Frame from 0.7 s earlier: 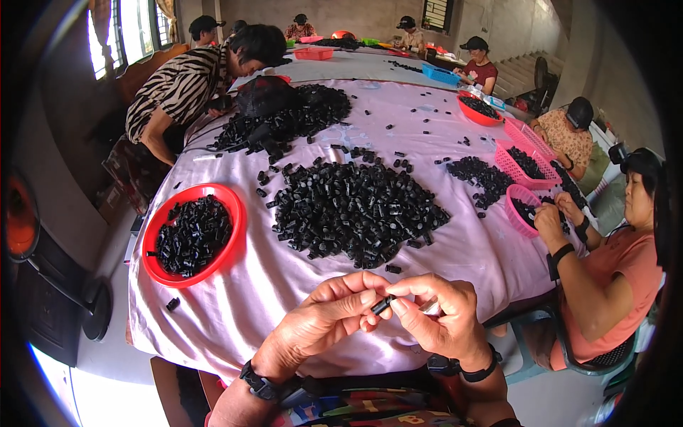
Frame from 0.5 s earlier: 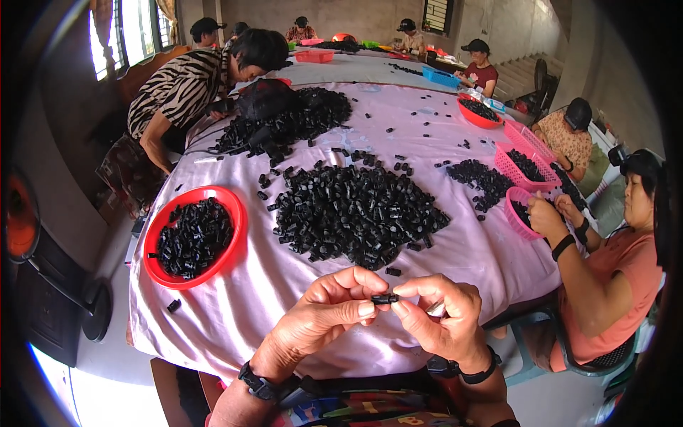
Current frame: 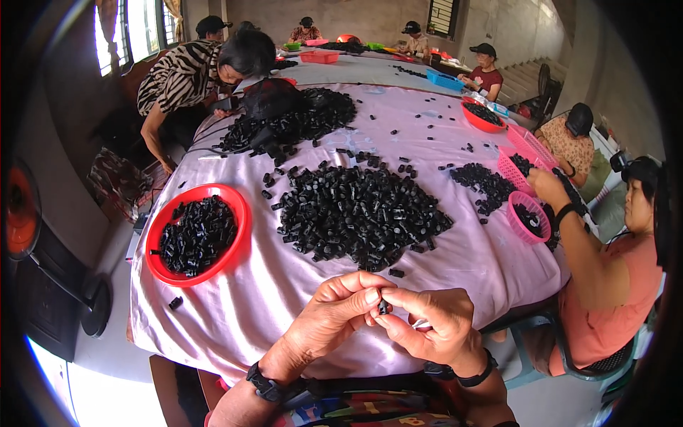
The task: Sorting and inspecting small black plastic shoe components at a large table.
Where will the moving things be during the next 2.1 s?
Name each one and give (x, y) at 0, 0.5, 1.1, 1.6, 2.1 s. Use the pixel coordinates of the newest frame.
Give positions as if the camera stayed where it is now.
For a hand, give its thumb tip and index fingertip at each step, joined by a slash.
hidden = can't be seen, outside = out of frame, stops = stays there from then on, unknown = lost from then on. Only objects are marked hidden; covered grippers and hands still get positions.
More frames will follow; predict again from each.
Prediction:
small metal trimming knife: (420, 323) (405, 344) (407, 305) (403, 305) (401, 307)
right hand: (386, 314)/(391, 292) (385, 322)/(388, 305) (372, 324)/(398, 301) (372, 323)/(394, 298) (374, 324)/(387, 294)

